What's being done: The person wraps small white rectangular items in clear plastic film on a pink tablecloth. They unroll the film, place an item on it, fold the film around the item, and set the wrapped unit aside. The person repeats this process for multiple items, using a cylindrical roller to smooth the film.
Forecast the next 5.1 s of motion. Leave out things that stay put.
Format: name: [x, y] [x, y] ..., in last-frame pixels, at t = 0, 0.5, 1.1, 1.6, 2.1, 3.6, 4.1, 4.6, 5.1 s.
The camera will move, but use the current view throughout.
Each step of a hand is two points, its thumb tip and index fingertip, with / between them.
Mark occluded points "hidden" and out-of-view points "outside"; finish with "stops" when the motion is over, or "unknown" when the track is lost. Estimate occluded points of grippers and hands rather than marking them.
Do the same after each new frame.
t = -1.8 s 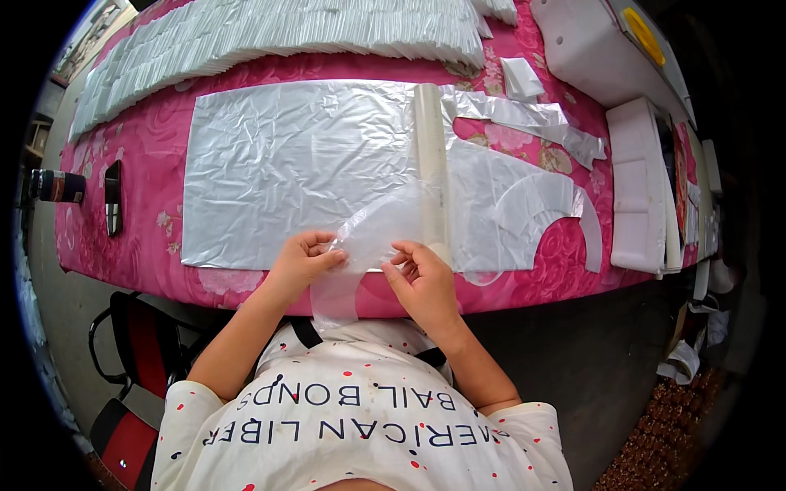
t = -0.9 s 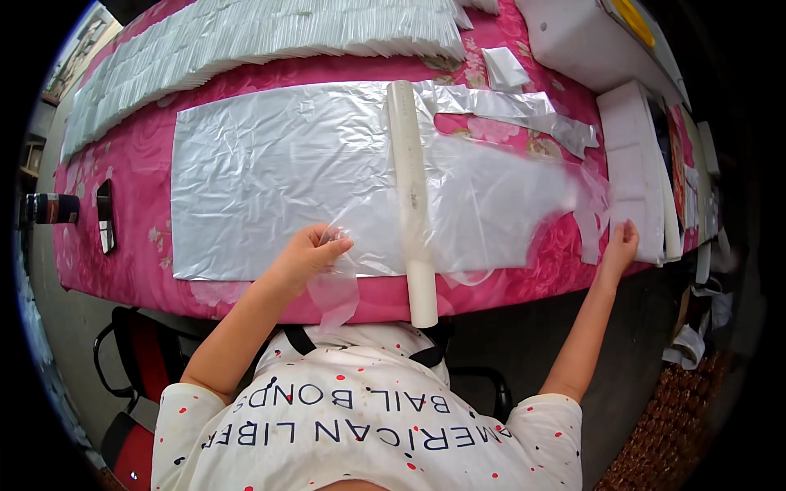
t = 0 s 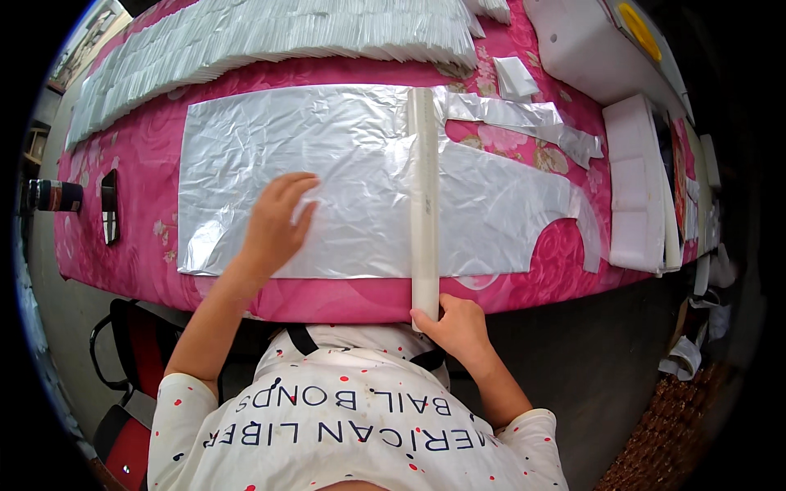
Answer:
white cylindrical roller pipe: [425, 203] [424, 205] [424, 205] [424, 205] [424, 205] [221, 212] [197, 208] [254, 207] [311, 265]
translucent white plastic apron: [322, 184] [321, 182] [318, 179] [313, 177] [301, 178] [223, 191] [199, 186] [260, 172] [331, 228]
left hand: [308, 205]/[316, 181] [403, 231]/[405, 187] [403, 232]/[404, 189] [404, 232]/[406, 188] [411, 231]/[416, 186] [170, 302]/[188, 281] [228, 307]/[210, 276] [254, 290]/[269, 279] [279, 323]/[300, 335]
right hand: [413, 314]/[434, 311] [418, 289]/[436, 296] [512, 96]/[501, 88] [532, 35]/[516, 13] [200, 218]/[199, 189] [243, 218]/[226, 193] [183, 201]/[200, 145] [234, 188]/[254, 172] [399, 124]/[402, 119]

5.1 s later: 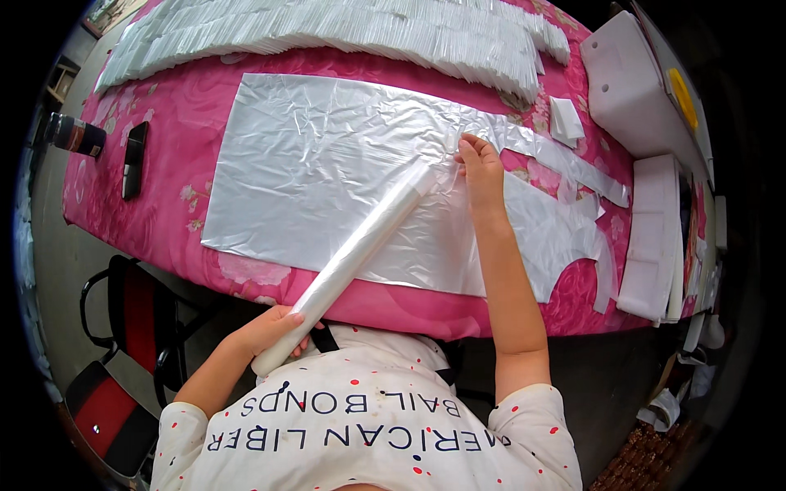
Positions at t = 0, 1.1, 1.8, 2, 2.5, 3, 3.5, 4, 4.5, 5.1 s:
white cylindrical roller pipe: [348, 263] [352, 310] [404, 232] [404, 232] [536, 202] [424, 232] [441, 136] [440, 144] stops
translucent white plastic apron: [377, 230] [455, 209] [424, 187] [413, 187] [414, 200] [413, 206] [407, 226] [412, 233] [419, 209] [416, 200]
left hand: [303, 315]/[319, 329] [287, 340]/[291, 318] [371, 314]/[390, 259] [388, 326]/[397, 270] [390, 330]/[409, 278] [388, 329]/[411, 290] [369, 323]/[399, 305] [374, 309]/[403, 285] [395, 240]/[393, 208] [408, 268]/[410, 218]
right hand: [460, 143]/[461, 138] [527, 148]/[524, 155] [480, 131]/[485, 128] [420, 208]/[431, 167] [527, 214]/[539, 187] [432, 248]/[419, 221] [448, 151]/[436, 119] [417, 281]/[402, 255] [427, 235]/[426, 241] [425, 235]/[436, 216]

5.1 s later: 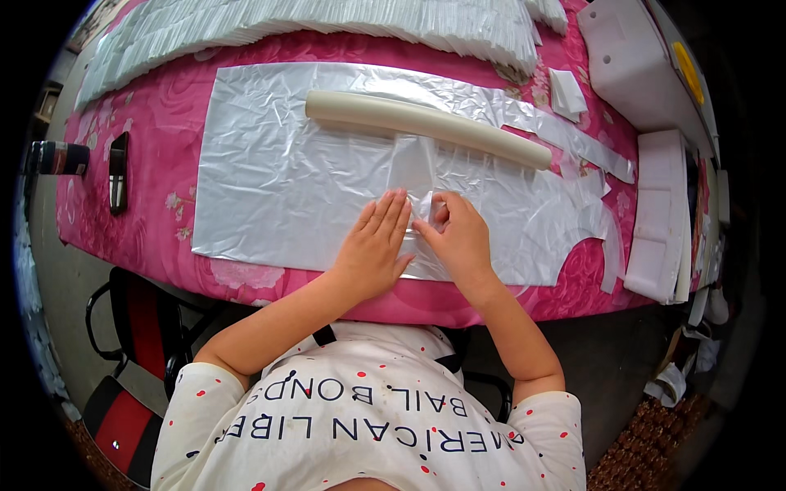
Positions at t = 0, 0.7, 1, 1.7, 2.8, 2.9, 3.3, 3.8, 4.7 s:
white cylindrical roller pipe: [431, 123] [431, 123] [431, 123] [431, 123] [431, 123] [431, 123] [431, 123] [431, 123] [422, 169]
translucent white plastic apron: [411, 184] [414, 211] [410, 235] [418, 204] [417, 186] [396, 207] [301, 290] [483, 167] [566, 90]
left hand: [408, 257]/[406, 204] [384, 251]/[409, 229] [379, 268]/[402, 228] [400, 229]/[419, 197] [342, 287]/[347, 251] [315, 313]/[324, 306] [295, 313]/[301, 316] [335, 294]/[335, 271] [356, 275]/[364, 236]
right hand: [423, 221]/[434, 200] [433, 232]/[417, 213] [426, 255]/[416, 239] [430, 213]/[432, 232] [373, 217]/[389, 169] [349, 230]/[373, 180] [279, 326]/[269, 282] [505, 167]/[504, 160] [463, 231]/[474, 198]

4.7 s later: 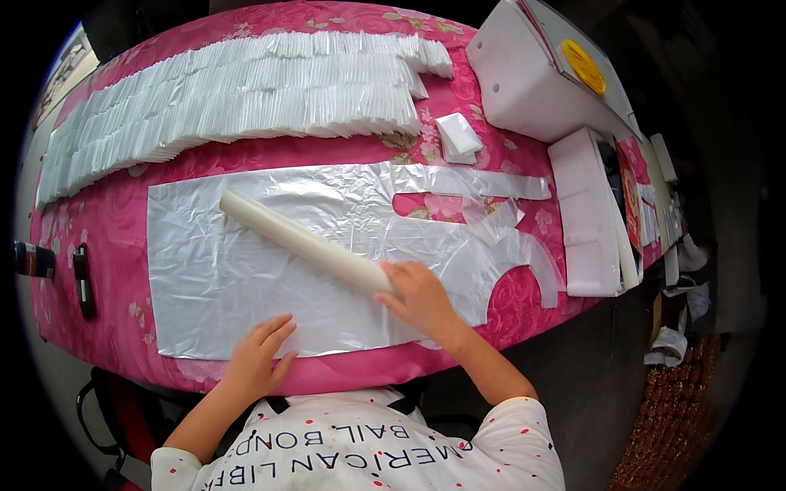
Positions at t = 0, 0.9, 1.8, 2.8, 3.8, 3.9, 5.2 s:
white cylindrical roller pipe: [329, 255] [336, 278] [369, 285] [384, 282] [383, 291] [383, 290] [389, 284]
translucent white plastic apron: [317, 268] [317, 268] [336, 258] [291, 254] stops
left hand: [294, 358]/[291, 325] [360, 344]/[352, 291] [394, 350]/[396, 307] [212, 293]/[216, 290] [368, 298]/[363, 258] [368, 298]/[364, 258] [373, 295]/[370, 257]
right hand: [379, 301]/[383, 268] [438, 273]/[455, 241] [532, 262]/[539, 263] [385, 381]/[403, 375] [382, 302]/[399, 308] [380, 282]/[396, 291] [196, 275]/[191, 252]

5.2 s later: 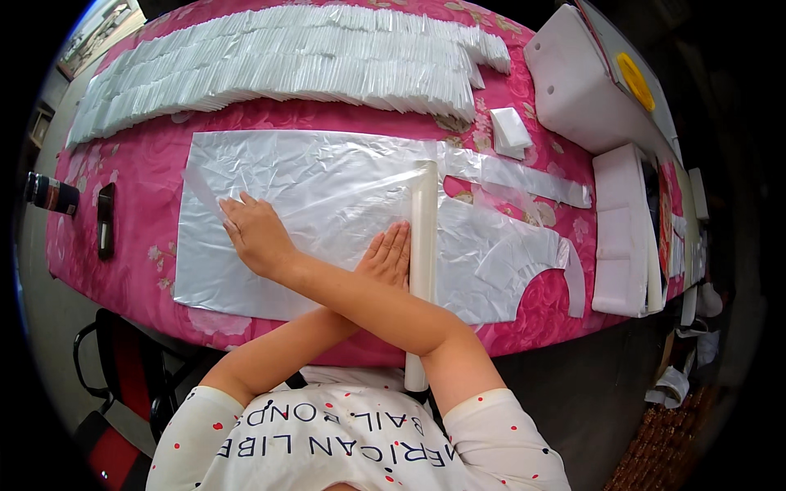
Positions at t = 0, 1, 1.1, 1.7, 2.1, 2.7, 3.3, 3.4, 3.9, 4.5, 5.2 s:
white cylindrical roller pipe: [422, 264] [420, 266] [418, 267] [263, 254] [217, 240] [225, 228] [270, 236] [270, 231] [267, 249] [293, 255] [287, 319]
translucent white plastic apron: [319, 221] [305, 228] [304, 228] [251, 237] [210, 223] [212, 206] [263, 213] [264, 208] [258, 218] [301, 218] [303, 285]
left hand: [404, 272]/[407, 233] [397, 227]/[407, 190] [391, 225]/[403, 188] [208, 314]/[199, 281] [236, 337]/[194, 306] [232, 346]/[247, 320] [254, 325]/[265, 312] [267, 323]/[267, 306] [266, 357]/[288, 318] [265, 317]/[283, 324] [262, 361]/[286, 367]
right hand: [227, 224]/[226, 202] [424, 290]/[425, 250] [421, 291]/[421, 250] [260, 267]/[249, 248] [197, 251]/[185, 221] [183, 218]/[205, 193] [232, 226]/[247, 193] [230, 223]/[249, 192] [233, 224]/[251, 199] [269, 243]/[286, 228] [349, 211]/[352, 216]

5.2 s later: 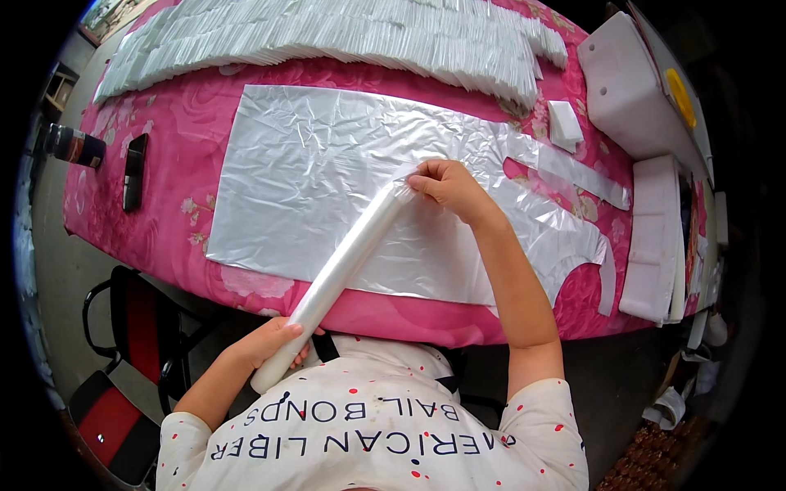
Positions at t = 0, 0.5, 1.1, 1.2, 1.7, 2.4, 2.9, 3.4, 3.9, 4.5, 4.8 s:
white cylindrical roller pipe: [329, 285] [318, 327] [396, 236] [397, 230] [395, 241] [434, 261] [421, 152] stops
translucent white plastic apron: [355, 250] [482, 206] [412, 198] [412, 195] [408, 204] [403, 221] [400, 235] [400, 248] [407, 249] [407, 209] [409, 208]
left hand: [301, 327]/[321, 335] [281, 366]/[291, 357] [375, 276]/[390, 251] [368, 307]/[387, 269] [399, 335]/[401, 280] [384, 337]/[411, 297] [381, 338]/[409, 312] [374, 333]/[397, 321] [384, 283]/[395, 246] [408, 282]/[401, 227] [405, 280]/[402, 226]
right hand: [411, 179]/[411, 185] [552, 160]/[550, 164] [463, 144]/[460, 146] [462, 144]/[461, 147] [416, 242]/[418, 210] [459, 276]/[456, 243] [435, 168]/[430, 139] [425, 291]/[398, 266] [422, 267]/[412, 254] [414, 230]/[418, 243] [416, 247]/[428, 234]

